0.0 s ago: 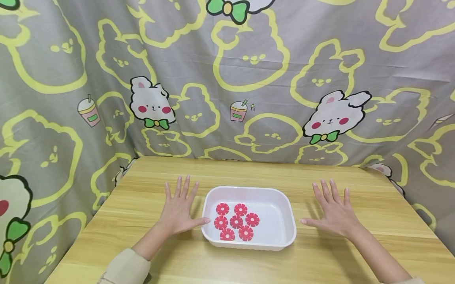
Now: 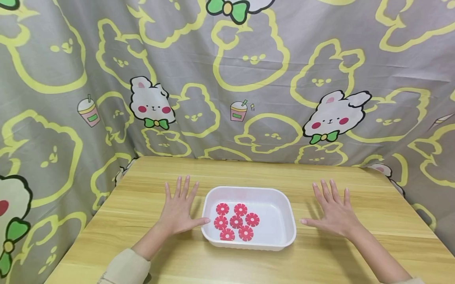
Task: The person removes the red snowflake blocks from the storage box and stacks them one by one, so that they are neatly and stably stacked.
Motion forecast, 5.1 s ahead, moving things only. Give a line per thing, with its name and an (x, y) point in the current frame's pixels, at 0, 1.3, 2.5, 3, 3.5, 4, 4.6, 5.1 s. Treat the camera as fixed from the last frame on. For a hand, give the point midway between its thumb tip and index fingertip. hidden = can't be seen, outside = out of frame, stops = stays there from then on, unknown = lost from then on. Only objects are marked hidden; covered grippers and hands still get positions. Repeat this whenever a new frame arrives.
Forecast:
red snowflake block: (252, 219) (252, 219) (252, 219) (252, 219) (252, 220) (252, 220) (255, 215) (264, 208)

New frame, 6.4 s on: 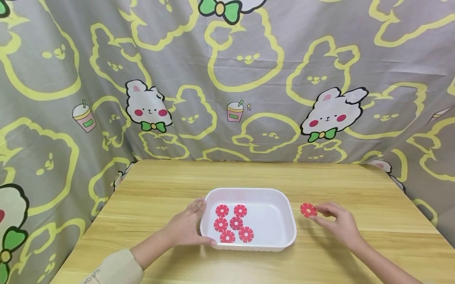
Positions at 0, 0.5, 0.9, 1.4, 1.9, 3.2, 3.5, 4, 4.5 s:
red snowflake block: (309, 210) (315, 224) stops
right hand: (315, 215) (320, 229) (321, 233) (321, 234) (320, 223) (262, 207) (252, 215) (247, 230) (249, 234)

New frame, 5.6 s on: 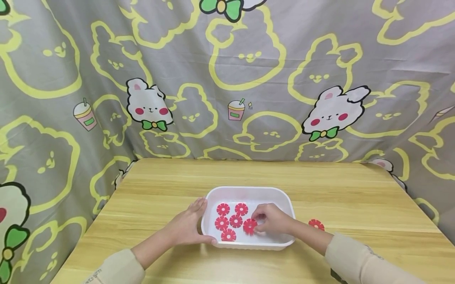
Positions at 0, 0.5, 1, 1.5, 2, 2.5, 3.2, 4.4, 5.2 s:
red snowflake block: (250, 226) (255, 219) (267, 209) (281, 207) (298, 211) (311, 216) (317, 225) stops
right hand: (254, 228) (260, 221) (272, 212) (286, 212) (304, 216) (317, 221) (324, 229) (323, 230) (309, 208)

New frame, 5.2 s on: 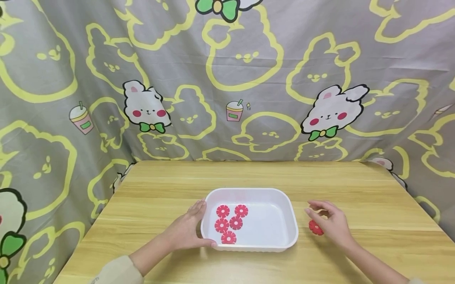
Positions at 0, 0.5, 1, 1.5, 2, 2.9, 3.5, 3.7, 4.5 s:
red snowflake block: (242, 211) (242, 211) (242, 211) (242, 211) (241, 210) (241, 211) (244, 210) (247, 210) (258, 209)
right hand: (309, 209) (285, 202) (262, 202) (247, 210) (247, 215) (246, 214) (248, 213) (251, 213) (265, 212)

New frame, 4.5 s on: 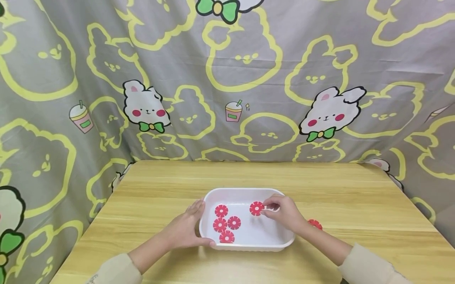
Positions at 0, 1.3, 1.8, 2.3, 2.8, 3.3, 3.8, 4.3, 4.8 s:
red snowflake block: (257, 208) (298, 209) (311, 218) (315, 225) stops
right hand: (263, 211) (307, 214) (320, 224) (323, 229) (323, 230) (322, 231) (324, 227) (312, 208) (285, 204)

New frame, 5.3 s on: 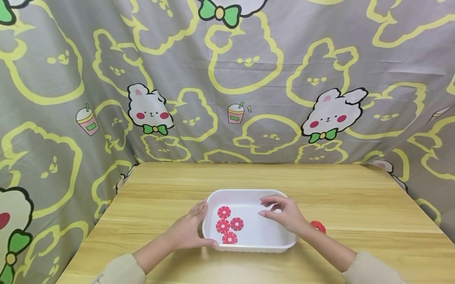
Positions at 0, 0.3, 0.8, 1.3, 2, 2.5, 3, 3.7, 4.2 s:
red snowflake block: (237, 224) (237, 224) (237, 224) (237, 224) (237, 224) (237, 225) (241, 221) (255, 210) (273, 208)
right hand: (261, 209) (248, 212) (238, 219) (238, 225) (240, 226) (241, 227) (244, 222) (260, 213) (278, 212)

